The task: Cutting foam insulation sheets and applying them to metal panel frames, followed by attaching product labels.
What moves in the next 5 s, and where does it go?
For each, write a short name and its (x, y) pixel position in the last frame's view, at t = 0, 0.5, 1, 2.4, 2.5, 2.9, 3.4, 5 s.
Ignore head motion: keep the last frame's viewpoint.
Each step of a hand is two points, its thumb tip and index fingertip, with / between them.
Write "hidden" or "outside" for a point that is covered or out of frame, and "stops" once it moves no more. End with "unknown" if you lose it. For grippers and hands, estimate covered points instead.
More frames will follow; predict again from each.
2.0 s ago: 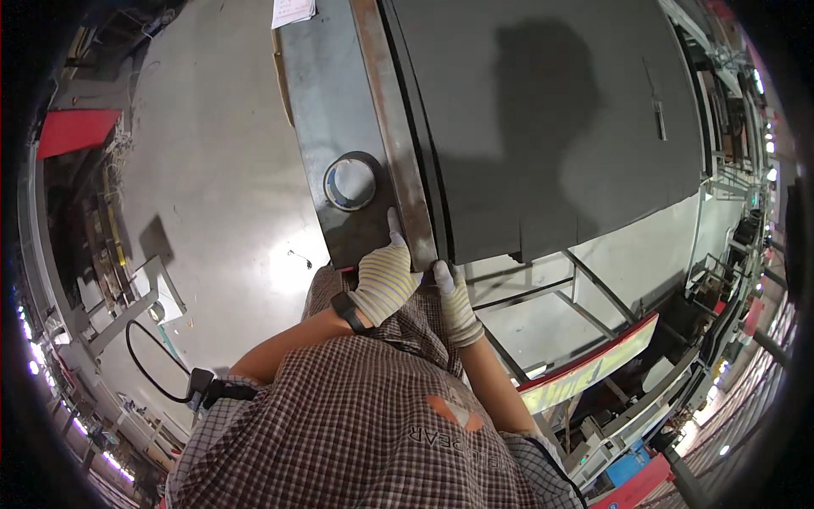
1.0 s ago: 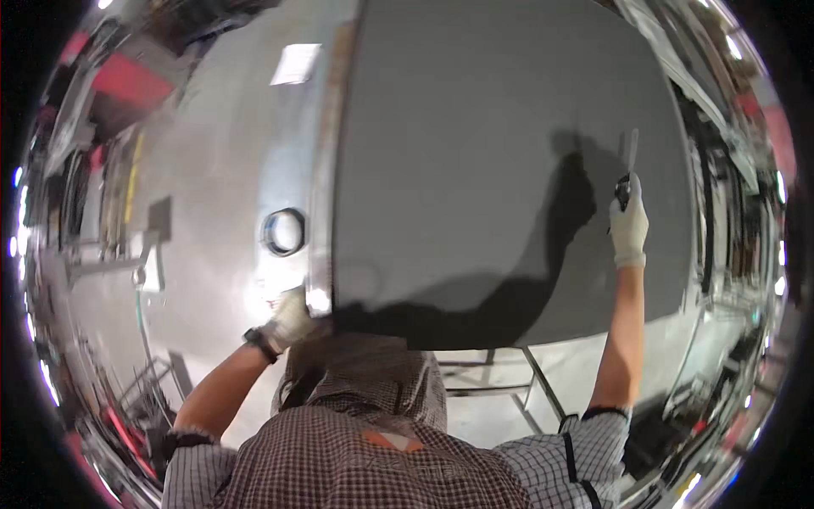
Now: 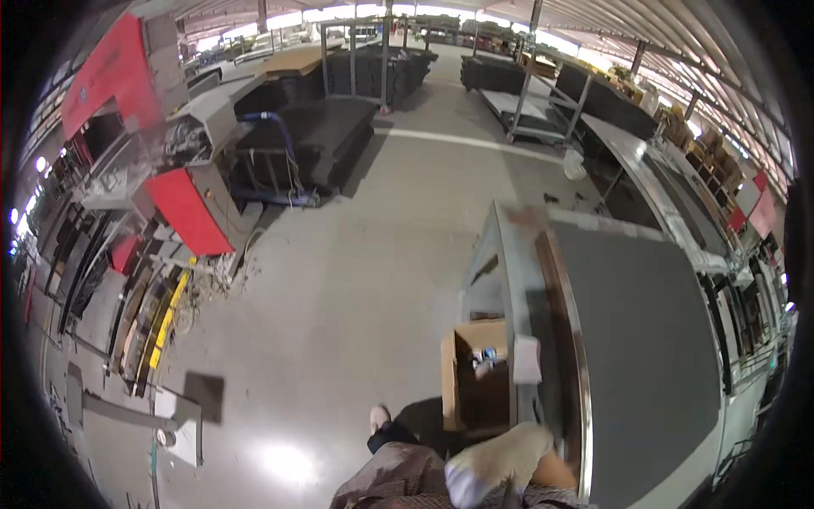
long grey metal bar: hidden hidden hidden (642, 328) (642, 328) (636, 346) (644, 242) (666, 271)
left hand: (413, 435)/(412, 433) (419, 304)/(419, 307) (476, 189)/(476, 194) (599, 171)/(593, 174) (596, 175)/(591, 178) (587, 192)/(584, 195) (636, 242)/(632, 246) (736, 289)/(731, 298)
right hand: (522, 494)/(506, 486) (538, 226)/(524, 220) (573, 131)/(572, 132) (607, 304)/(603, 310) (607, 318)/(605, 329) (617, 358)/(619, 378) (626, 251)/(627, 263) (549, 232)/(538, 238)

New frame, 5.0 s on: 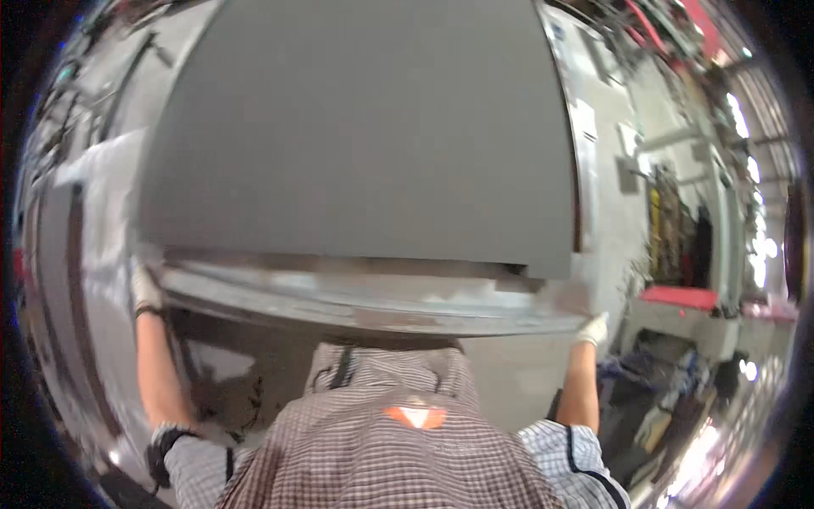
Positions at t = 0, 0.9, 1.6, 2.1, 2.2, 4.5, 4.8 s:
long grey metal bar: (362, 312) (337, 309) (346, 318) (353, 325) (320, 322) (394, 438) (392, 449)
long rusty metal bar: (579, 140) (582, 99) (560, 42) (564, 52) stops
left hand: (135, 253)/(148, 246) (140, 170)/(145, 169) (171, 91)/(168, 100) (148, 160)/(150, 163) (144, 210)/(140, 214) (163, 390)/(171, 384) (157, 385)/(164, 380)
right hand: (606, 310)/(596, 313) (598, 192)/(601, 197) (584, 118)/(594, 127) (603, 203)/(606, 197) (608, 248)/(609, 248) (575, 445)/(570, 437) (581, 439)/(572, 431)

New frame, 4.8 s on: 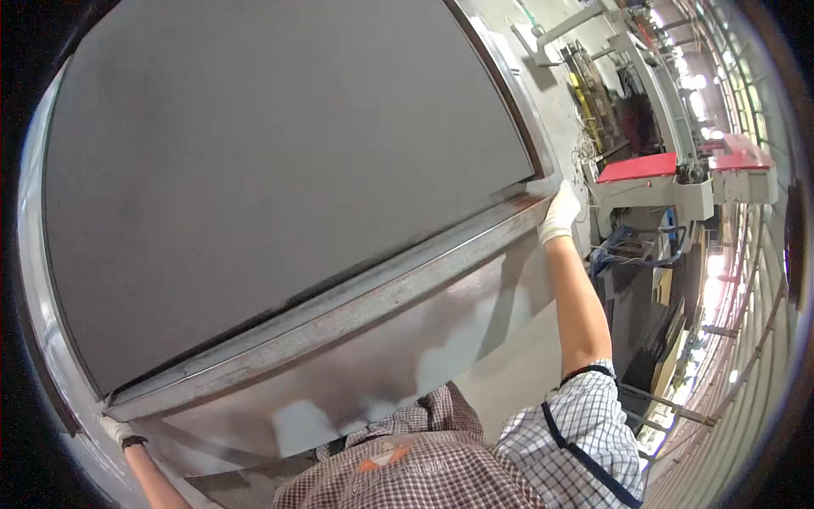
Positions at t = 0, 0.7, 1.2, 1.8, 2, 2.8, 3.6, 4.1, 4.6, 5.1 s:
long grey metal bar: (343, 316) (326, 367) (326, 367) (354, 363) (319, 346) (247, 217) (285, 118) (287, 102) (297, 79) (282, 97)
long rusty metal bar: (509, 87) (458, 12) (474, 62) outside outside outside outside outside outside outside
left hand: (99, 398)/(104, 389) (49, 302)/(54, 302) (83, 376)/(82, 381) (122, 451)/(122, 444) (110, 445)/(108, 437) (70, 324)/(65, 328) (29, 257)/(45, 254) unknown
right hand: (570, 163)/(552, 164) (484, 58)/(502, 65) (517, 153)/(530, 156) (549, 227)/(534, 235) (538, 207)/(526, 207) (529, 72)/(522, 82) (507, 26)/(498, 34) (496, 13)/(488, 22) (489, 2)/(482, 11) outside

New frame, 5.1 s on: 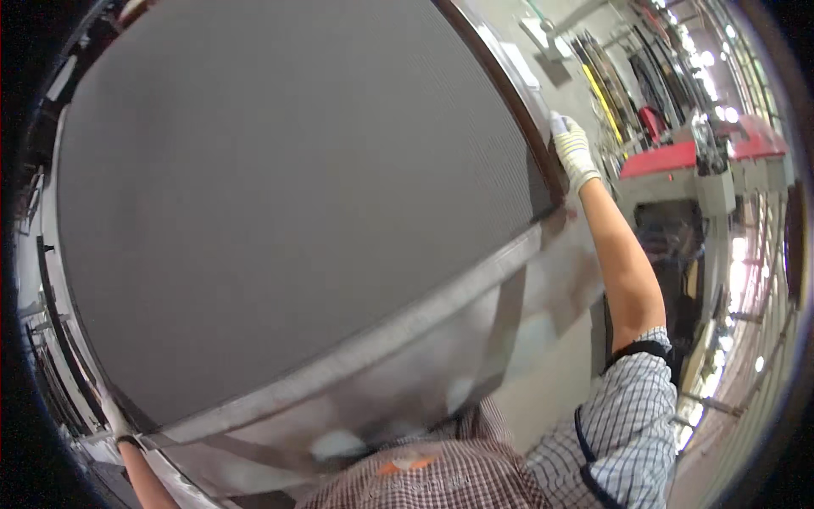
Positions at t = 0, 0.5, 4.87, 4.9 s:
long rusty metal bar: (509, 89) (463, 41) outside outside
stack of product labels: (518, 64) hidden (451, 14) outside
left hand: (96, 394)/(102, 390) (105, 370)/(108, 371) (457, 17)/(460, 14) outside
right hand: (541, 111)/(542, 121) (515, 124)/(533, 134) outside outside

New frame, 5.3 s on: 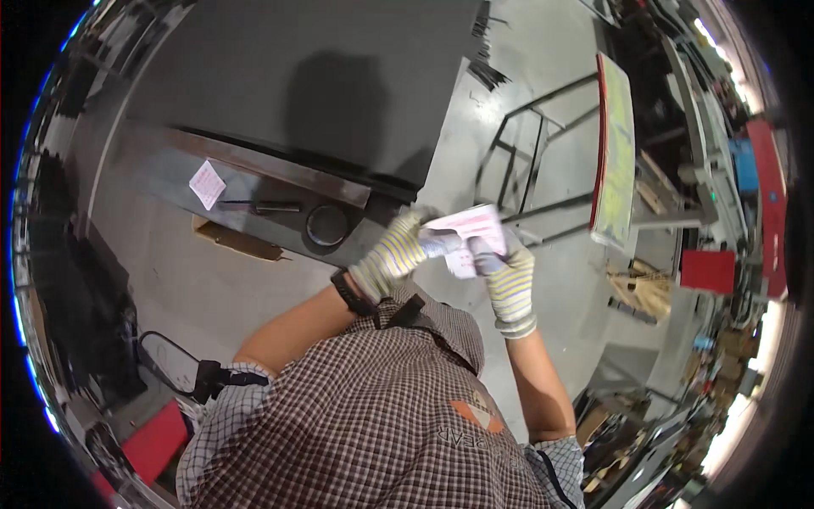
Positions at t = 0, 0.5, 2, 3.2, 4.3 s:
stack of product labels: (468, 238) (517, 188) (403, 116) (475, 23) outside
left hand: (455, 246)/(456, 229) (512, 204)/(502, 189) (419, 125)/(417, 125) (487, 38)/(478, 44) outside/(459, 4)
right hand: (476, 245)/(476, 234) (519, 188)/(523, 183) (412, 96)/(408, 82) (449, 10)/(443, 3) outside

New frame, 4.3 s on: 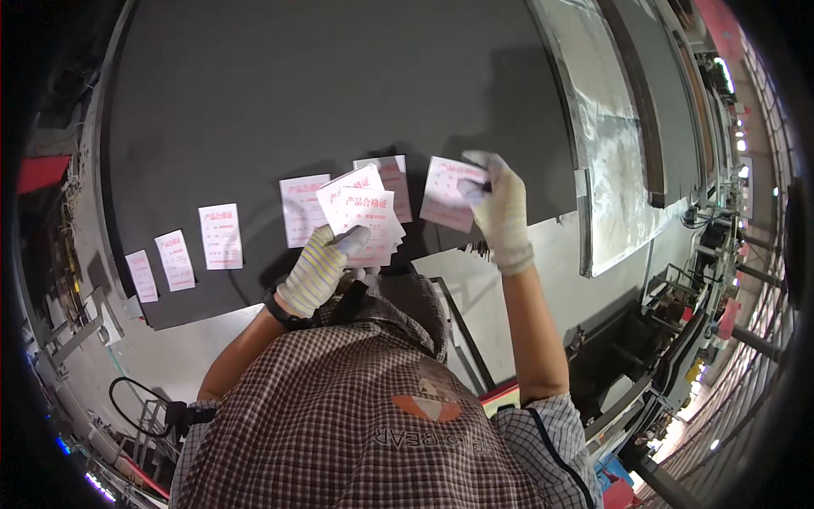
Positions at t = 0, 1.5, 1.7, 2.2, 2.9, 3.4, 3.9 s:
stack of product labels: (361, 216) (96, 221) (77, 239) (99, 161) (90, 187) (90, 187) hidden
white label with red print: (452, 193) (447, 176) stops
yellow-topped bench with red edge: (502, 398) (502, 398) (502, 398) (502, 398) (411, 410) (334, 384) (243, 412)
left hand: (368, 230)/(377, 235) (111, 208)/(113, 200) (82, 225)/(84, 221) (98, 160)/(103, 168) (143, 285)/(149, 281) (154, 282)/(156, 270) (163, 293)/(162, 284)
right hand: (460, 181)/(468, 163) (448, 270)/(443, 254) (358, 312)/(358, 301) (307, 371)/(309, 363) (429, 429)/(424, 424) (359, 408)/(362, 396) (274, 399)/(274, 390)

